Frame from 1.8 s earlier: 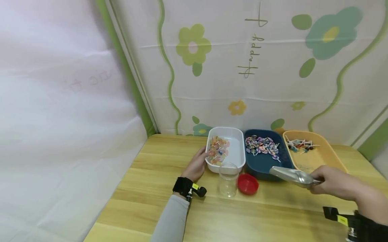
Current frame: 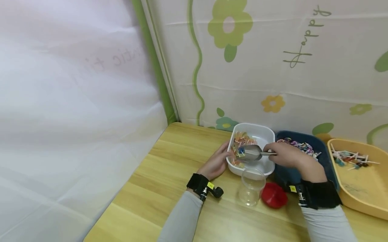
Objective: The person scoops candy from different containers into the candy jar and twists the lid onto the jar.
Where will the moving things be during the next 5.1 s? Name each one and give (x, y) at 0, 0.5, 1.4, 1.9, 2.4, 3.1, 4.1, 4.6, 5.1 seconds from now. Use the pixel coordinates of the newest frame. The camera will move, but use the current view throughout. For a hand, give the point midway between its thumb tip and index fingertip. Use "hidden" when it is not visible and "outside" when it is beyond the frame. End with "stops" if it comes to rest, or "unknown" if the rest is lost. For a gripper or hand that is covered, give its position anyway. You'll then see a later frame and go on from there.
metal scoop: (253, 153) (247, 156) (281, 141) (304, 170) (295, 179) (284, 158) (255, 158) (248, 158) (251, 158)
right hand: (268, 158) (263, 162) (307, 153) (339, 171) (321, 176) (306, 162) (267, 159) (259, 160) (265, 159)

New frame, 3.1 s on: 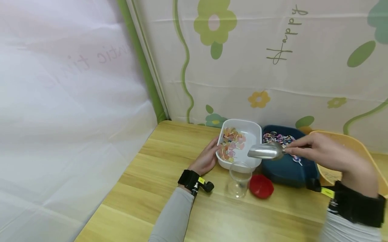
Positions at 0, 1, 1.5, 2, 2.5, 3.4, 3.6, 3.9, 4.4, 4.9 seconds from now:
metal scoop: (269, 151) (243, 152) (236, 153) (239, 152) (240, 150) (272, 131) (282, 136) (287, 154) (279, 168) (278, 167)
right hand: (289, 153) (254, 153) (247, 154) (252, 153) (255, 152) (296, 138) (310, 141) (319, 155) (304, 164) (304, 164)

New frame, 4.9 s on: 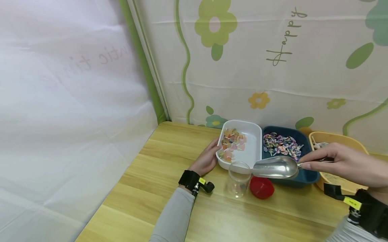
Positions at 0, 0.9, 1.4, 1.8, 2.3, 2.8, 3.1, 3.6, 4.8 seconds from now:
metal scoop: (279, 167) (254, 156) (245, 156) (239, 154) (236, 155) (238, 153) (239, 150) (244, 144) (287, 150)
right hand: (304, 164) (266, 156) (256, 158) (249, 156) (248, 156) (251, 155) (252, 153) (262, 147) (316, 151)

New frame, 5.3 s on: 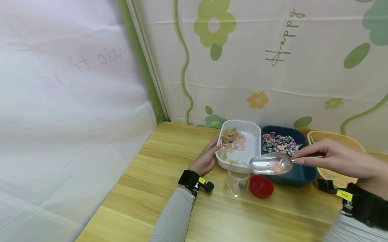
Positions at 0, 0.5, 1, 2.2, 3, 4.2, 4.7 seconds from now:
metal scoop: (273, 163) (273, 166) (272, 159) (251, 145) (232, 153) (238, 148) (245, 141)
right hand: (299, 161) (297, 163) (297, 158) (260, 145) (245, 153) (252, 150) (263, 144)

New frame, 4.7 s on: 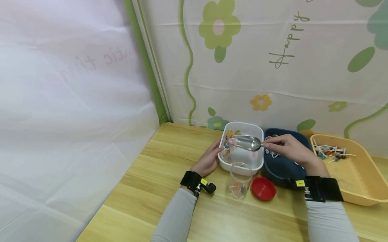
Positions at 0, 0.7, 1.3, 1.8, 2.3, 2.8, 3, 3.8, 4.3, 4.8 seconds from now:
metal scoop: (248, 143) (270, 137) (275, 163) (278, 168) (277, 166) (267, 148) (258, 154) (238, 158) (240, 157) (240, 153)
right hand: (266, 146) (296, 142) (303, 160) (302, 165) (302, 162) (282, 151) (271, 153) (250, 160) (252, 159) (254, 155)

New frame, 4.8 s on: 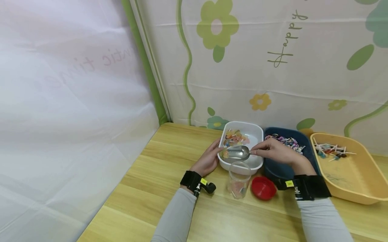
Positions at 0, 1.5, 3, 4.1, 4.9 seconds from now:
metal scoop: (239, 153) (288, 145) (274, 158) (238, 149) (237, 151)
right hand: (253, 155) (318, 148) (298, 158) (250, 152) (251, 153)

